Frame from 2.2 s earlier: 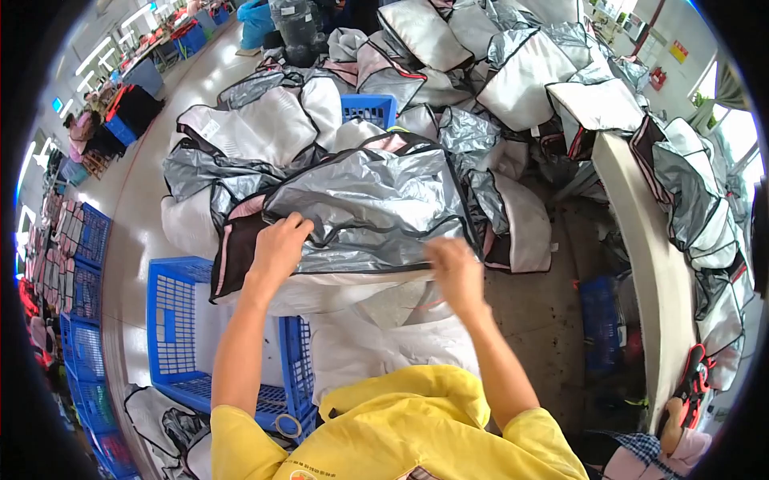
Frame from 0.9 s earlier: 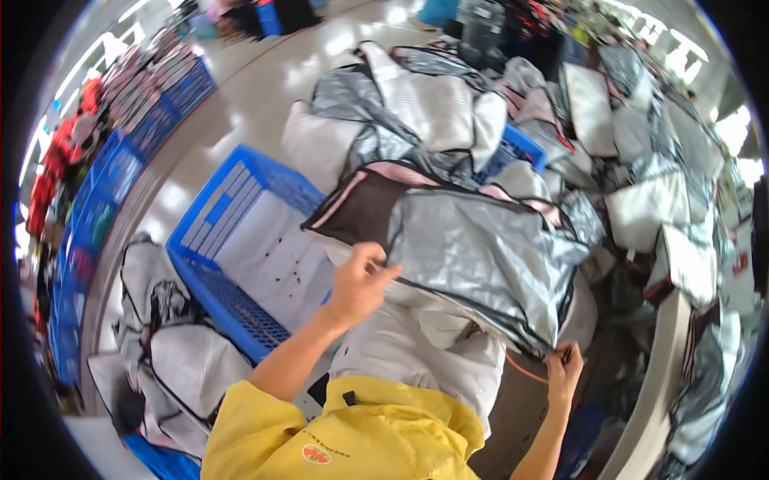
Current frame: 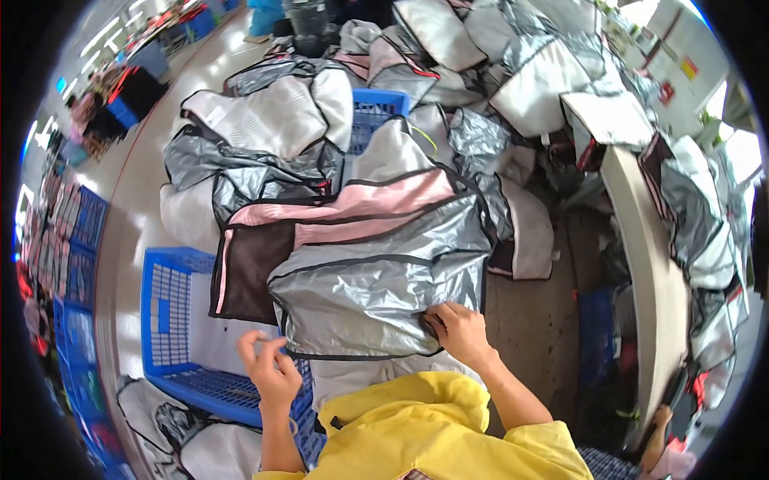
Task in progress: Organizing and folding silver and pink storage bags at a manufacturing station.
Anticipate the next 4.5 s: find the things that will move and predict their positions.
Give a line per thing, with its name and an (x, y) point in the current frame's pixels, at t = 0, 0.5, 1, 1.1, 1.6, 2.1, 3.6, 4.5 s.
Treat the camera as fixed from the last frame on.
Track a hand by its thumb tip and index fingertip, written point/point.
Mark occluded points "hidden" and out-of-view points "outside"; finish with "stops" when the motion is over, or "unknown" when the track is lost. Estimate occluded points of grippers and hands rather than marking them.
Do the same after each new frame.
silver and pink storage bag: (358, 258) (383, 252) (390, 257) (380, 263) (344, 267) (337, 278) (350, 284) (345, 283)
black thread snips with orange cord: (428, 324) (426, 333) (433, 322) (434, 320) (441, 307) (462, 301) hidden (347, 295)
left hand: (282, 349)/(284, 339) (413, 275)/(424, 258) (410, 290)/(413, 286) (411, 300)/(414, 296) (417, 316)/(399, 296) (400, 327)/(362, 296) (338, 328)/(325, 316) (330, 320)/(320, 314)
right hand: (430, 320)/(433, 316) (433, 338)/(430, 329) (437, 341)/(440, 341) (450, 337)/(450, 340) (442, 310)/(439, 290) (443, 296)/(451, 299) (468, 223)/(459, 210) (334, 308)/(337, 310)

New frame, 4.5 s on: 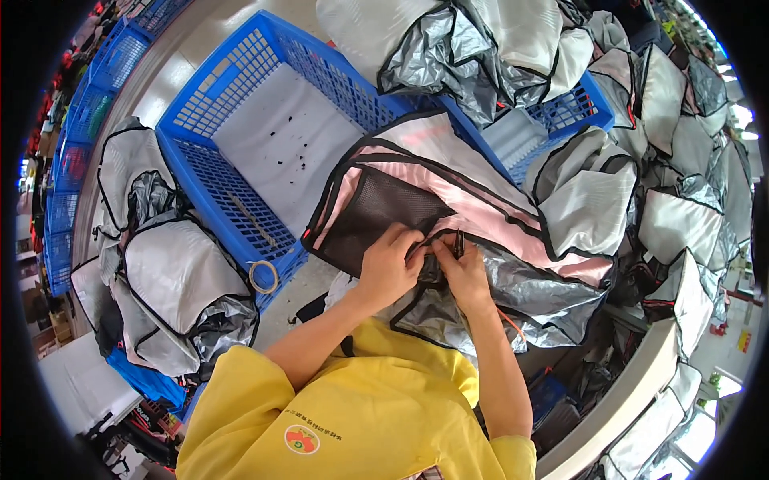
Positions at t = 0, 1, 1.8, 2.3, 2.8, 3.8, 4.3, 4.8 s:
silver and pink storage bag: (469, 234) (468, 233) (468, 227) (475, 228) (490, 223) (494, 230) (487, 232) (493, 244)
black thread snips with orange cord: (458, 245) (434, 246) (460, 257) (471, 263) (456, 265) (466, 274) (461, 274) (371, 226)
left hand: (422, 251)/(419, 239) (422, 253)/(419, 251) (426, 253)/(421, 251) (427, 249)/(423, 244) (419, 245)/(413, 243) (342, 168)/(336, 164) (349, 179)/(340, 180) (350, 200)/(352, 211)
right hand: (436, 244)/(433, 246) (441, 260)/(443, 245) (455, 260)/(465, 246) (462, 263)/(474, 251) (448, 265)/(462, 254) (458, 271)/(472, 260) (452, 272)/(466, 258) (373, 236)/(382, 222)

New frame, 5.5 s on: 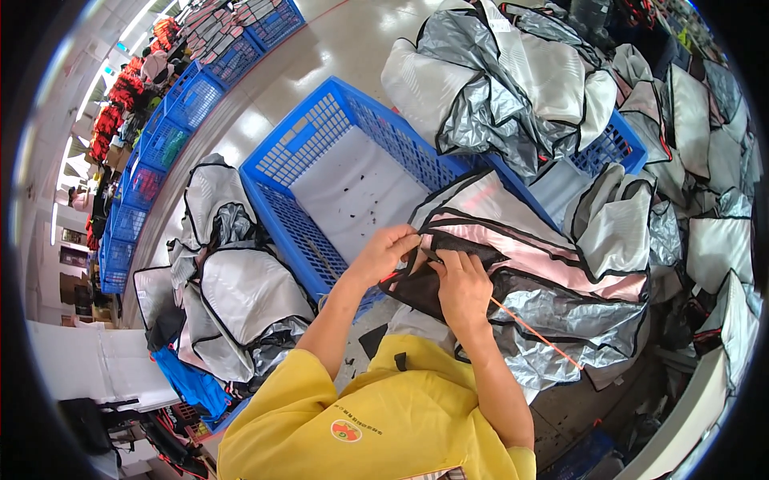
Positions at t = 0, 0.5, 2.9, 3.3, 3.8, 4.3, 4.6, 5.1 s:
silver and pink storage bag: (535, 274) (534, 270) (665, 310) (547, 216) (543, 242) (576, 263) (561, 253) (567, 254)
black thread snips with orange cord: (434, 257) (463, 280) hidden (589, 381) (556, 344) (577, 377) (557, 375) (571, 359)
left hand: (419, 239)/(421, 248) (420, 238)/(422, 248) (661, 127)/(688, 98) (443, 266)/(465, 257) (491, 312)/(508, 261) (537, 184)/(555, 155) (503, 243)/(533, 231) (543, 333)/(547, 326)
right hand: (436, 265)/(442, 256) (454, 282)/(464, 271) (662, 422)/(671, 407) (600, 367)/(592, 352) (543, 339)/(565, 331) (571, 360)/(562, 366) (547, 360)/(546, 361) (565, 347)/(562, 345)

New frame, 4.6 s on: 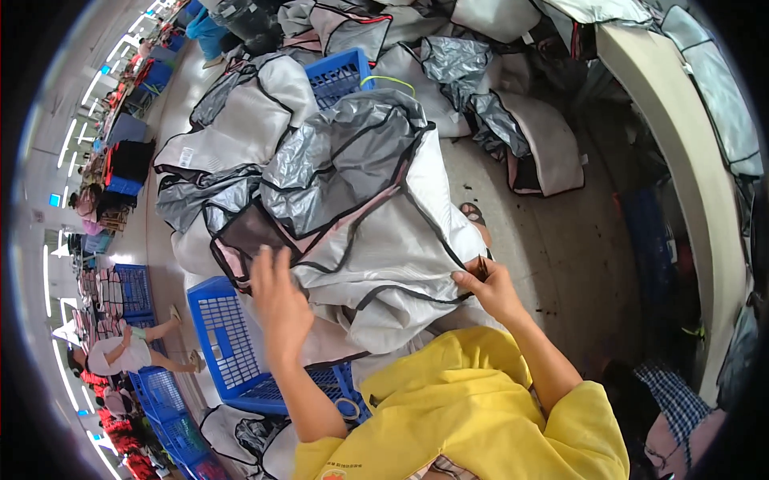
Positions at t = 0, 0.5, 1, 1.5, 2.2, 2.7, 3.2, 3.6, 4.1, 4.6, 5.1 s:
black thread snips with orange cord: (482, 269) (466, 251) (475, 251) (459, 262) (457, 259) (456, 260) (505, 256) (471, 272) hidden hidden hidden
left hand: (290, 289)/(292, 259) (411, 276)/(408, 268) (445, 227)/(439, 218) (431, 254)/(440, 226) unknown
right hand: (454, 277)/(459, 275) (445, 256)/(445, 255) (458, 254)/(455, 255) (458, 271)/(464, 261) (458, 266)/(464, 258) (459, 266)/(465, 259) (505, 261)/(503, 254) (483, 266)/(475, 280) (470, 264)/(465, 280) (466, 264)/(461, 279) (463, 262)/(459, 273)

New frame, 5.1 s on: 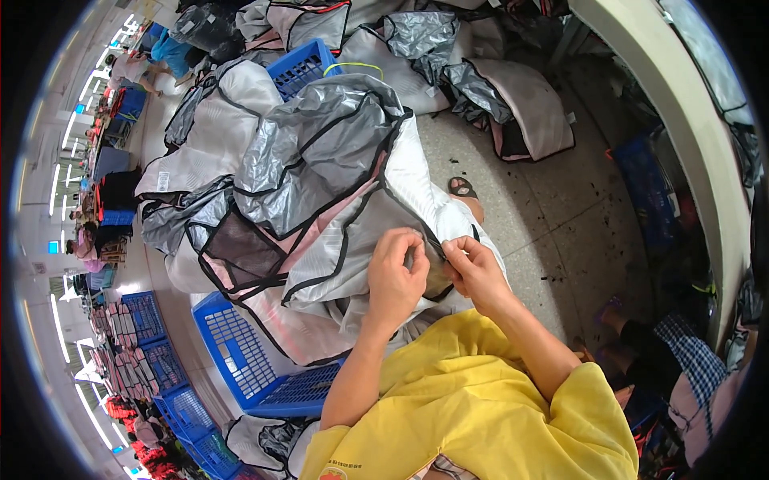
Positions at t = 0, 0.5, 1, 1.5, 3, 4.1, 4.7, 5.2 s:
silver and pink storage bag: (329, 216) (318, 230) (306, 233) (305, 231) (298, 249) (301, 249) (335, 223) (331, 248)
left hand: (421, 249)/(417, 244) (473, 326)/(484, 310) (327, 287)/(319, 275) (286, 278)/(287, 276) (235, 279)/(254, 280) (233, 243)/(240, 249) (299, 317)/(273, 303) (496, 269)/(458, 224)
right hand: (447, 244)/(445, 256) (501, 226)/(494, 217) (433, 235)/(447, 222) (430, 240)/(442, 228) (458, 219)/(478, 240) (397, 328)/(364, 321) (393, 379)/(367, 371) (481, 218)/(473, 199)

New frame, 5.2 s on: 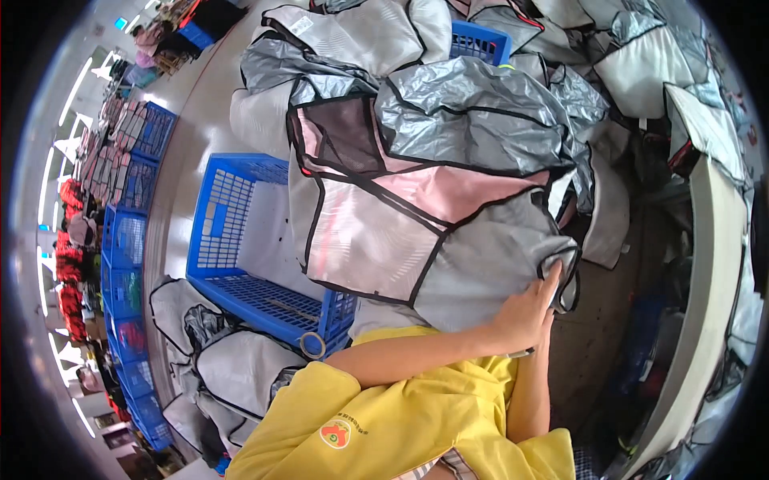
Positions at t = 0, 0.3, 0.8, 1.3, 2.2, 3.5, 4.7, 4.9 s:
silver and pink storage bag: (433, 198) (431, 197) (428, 202) (428, 200) (434, 201) (417, 187) (465, 157) (452, 174)
black thread snips with orange cord: hidden (589, 291) hidden hidden hidden (634, 218) hidden hidden
left hand: (550, 309)/(553, 257) (539, 328)/(548, 281) (425, 266)/(418, 263) (404, 260)/(410, 266) (345, 324)/(346, 323) (257, 240)/(254, 235) (292, 262)/(295, 253) (352, 283)/(341, 269)
right hand: (552, 264)/(553, 247) (594, 291)/(588, 271) (549, 275)/(554, 271) (547, 277)/(552, 275) (553, 280)/(558, 274) (609, 204)/(622, 182) (565, 223)/(575, 205) (540, 251)/(557, 231)

